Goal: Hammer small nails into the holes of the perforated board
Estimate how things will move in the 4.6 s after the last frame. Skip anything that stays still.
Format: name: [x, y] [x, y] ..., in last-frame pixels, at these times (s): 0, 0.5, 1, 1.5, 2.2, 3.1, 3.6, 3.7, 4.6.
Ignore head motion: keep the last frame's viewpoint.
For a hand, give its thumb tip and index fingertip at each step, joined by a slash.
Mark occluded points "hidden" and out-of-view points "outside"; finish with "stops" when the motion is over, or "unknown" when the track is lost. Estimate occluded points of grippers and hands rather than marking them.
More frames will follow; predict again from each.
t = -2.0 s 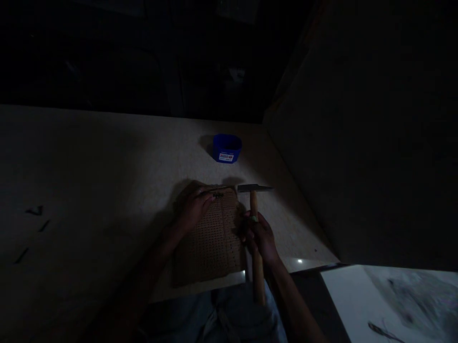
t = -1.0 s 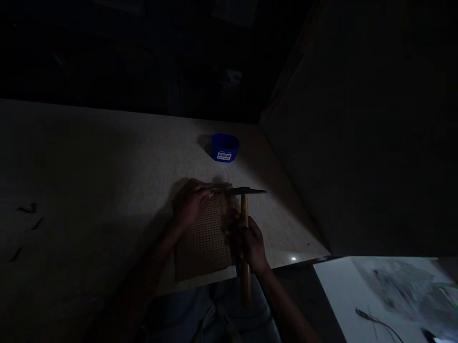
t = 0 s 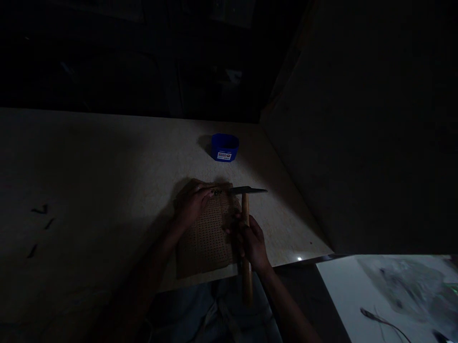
wooden-handled hammer: [246, 230] [244, 215] [239, 213] [243, 210] [238, 218] [237, 220] [233, 220] [235, 221] [238, 224]
left hand: [211, 194]/[216, 193] [210, 195]/[214, 196] [210, 196]/[214, 198] [211, 199]/[210, 193] [215, 206]/[210, 188] unknown
right hand: [241, 220]/[237, 217] [237, 213]/[228, 208] [228, 210]/[222, 210] [235, 207]/[226, 204] [229, 213]/[224, 212] [228, 214]/[222, 212] [225, 217]/[222, 218] [226, 215]/[222, 216] [233, 214]/[231, 214]

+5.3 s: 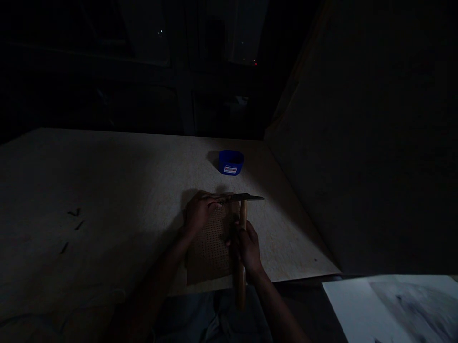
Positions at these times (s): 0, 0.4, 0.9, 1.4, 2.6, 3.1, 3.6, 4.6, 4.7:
small dark nail: [64, 248] [64, 248] [64, 248] [64, 248] [60, 249] [177, 212] [212, 202] [216, 202] [217, 201]
left hand: [218, 203]/[221, 203] [217, 203]/[219, 203] [216, 203]/[219, 203] [216, 205]/[217, 206] [58, 253]/[66, 252] [176, 206]/[175, 215] [210, 199]/[209, 200] [216, 202]/[218, 201] [216, 201]/[218, 199]

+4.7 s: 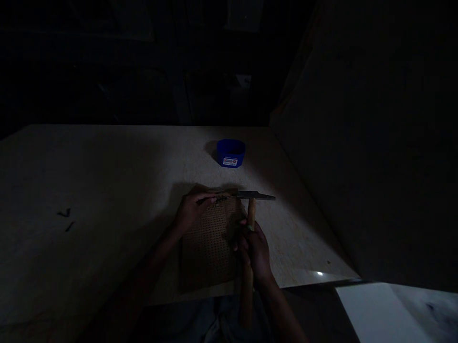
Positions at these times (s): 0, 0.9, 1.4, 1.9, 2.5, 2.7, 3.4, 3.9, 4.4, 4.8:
wooden-handled hammer: [250, 240] [250, 239] [250, 241] [250, 241] [249, 241] [249, 241] [248, 240] [243, 235] [236, 232] [239, 231]
left hand: [214, 198]/[216, 196] [213, 199]/[214, 200] [213, 200]/[216, 200] [211, 200]/[217, 200] [214, 201]/[217, 200] [214, 201]/[217, 200] [213, 201]/[218, 200] [214, 202]/[218, 200] [213, 203]/[215, 207] [213, 203]/[216, 206]
right hand: [245, 227]/[242, 223] [246, 227]/[243, 222] [247, 226]/[244, 222] [245, 227]/[244, 223] [244, 227]/[243, 224] [243, 228]/[243, 224] [243, 227]/[243, 224] [234, 229]/[233, 223] [227, 227]/[221, 222] [228, 227]/[223, 224]

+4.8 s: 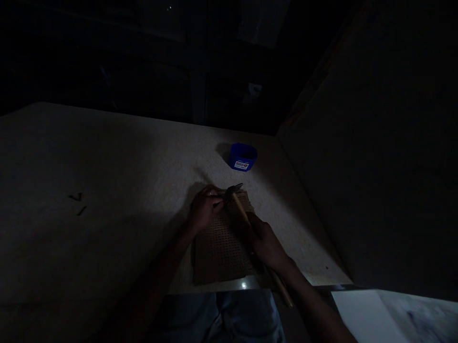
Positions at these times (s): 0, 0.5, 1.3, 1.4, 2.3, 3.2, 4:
wooden-handled hammer: [251, 230] [248, 228] [251, 226] [247, 227] [262, 233] [270, 234] [259, 239]
small dark nail: [82, 211] [82, 211] [82, 211] [82, 211] [82, 211] [82, 211] [162, 199]
left hand: [223, 202]/[225, 204] [222, 201]/[225, 204] [223, 200]/[225, 203] [222, 200]/[225, 204] [227, 207]/[228, 193] [63, 222]/[60, 214] [161, 198]/[158, 202]
right hand: [242, 225]/[235, 222] [241, 224]/[234, 220] [241, 222]/[236, 222] [239, 223]/[234, 221] [258, 223]/[255, 221] [275, 227]/[267, 222] [258, 228]/[251, 227]

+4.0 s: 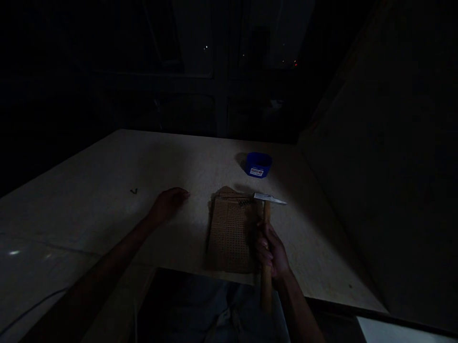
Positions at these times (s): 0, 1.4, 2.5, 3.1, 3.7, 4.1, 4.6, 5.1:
wooden-handled hammer: [266, 237] [267, 236] [265, 234] [264, 233] [263, 233] [267, 224] [260, 227] [261, 225]
small dark nail: [188, 195] [237, 200] stops
left hand: [187, 194]/[185, 198] [236, 201]/[238, 200] [235, 201]/[240, 201] [234, 201]/[241, 201] [235, 202]/[240, 202] [235, 203]/[240, 204] stops
right hand: [265, 226]/[260, 226] [265, 223]/[259, 224] [264, 221]/[256, 224] [262, 220]/[256, 224] [261, 220]/[256, 225] [260, 216]/[257, 221] [251, 217]/[247, 220] [251, 216]/[249, 219]

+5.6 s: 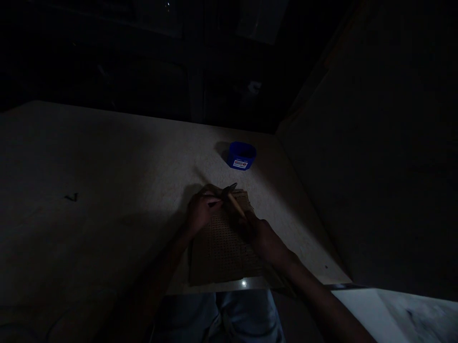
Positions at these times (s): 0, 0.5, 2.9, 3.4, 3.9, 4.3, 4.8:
wooden-handled hammer: [250, 227] [258, 229] [268, 232] stops
small dark nail: [69, 198] [69, 198] hidden hidden [187, 190] [220, 197] [221, 197]
left hand: [220, 201]/[222, 202] [222, 202]/[222, 201] [75, 196]/[70, 200] [66, 197]/[57, 201] [187, 182]/[184, 184] [219, 196]/[223, 196] [219, 196]/[222, 197]
right hand: [238, 220]/[234, 220] [255, 217]/[249, 222] [264, 221]/[267, 228] [263, 221]/[266, 230] [262, 220]/[262, 224] [263, 218]/[264, 225] [261, 217]/[260, 219]

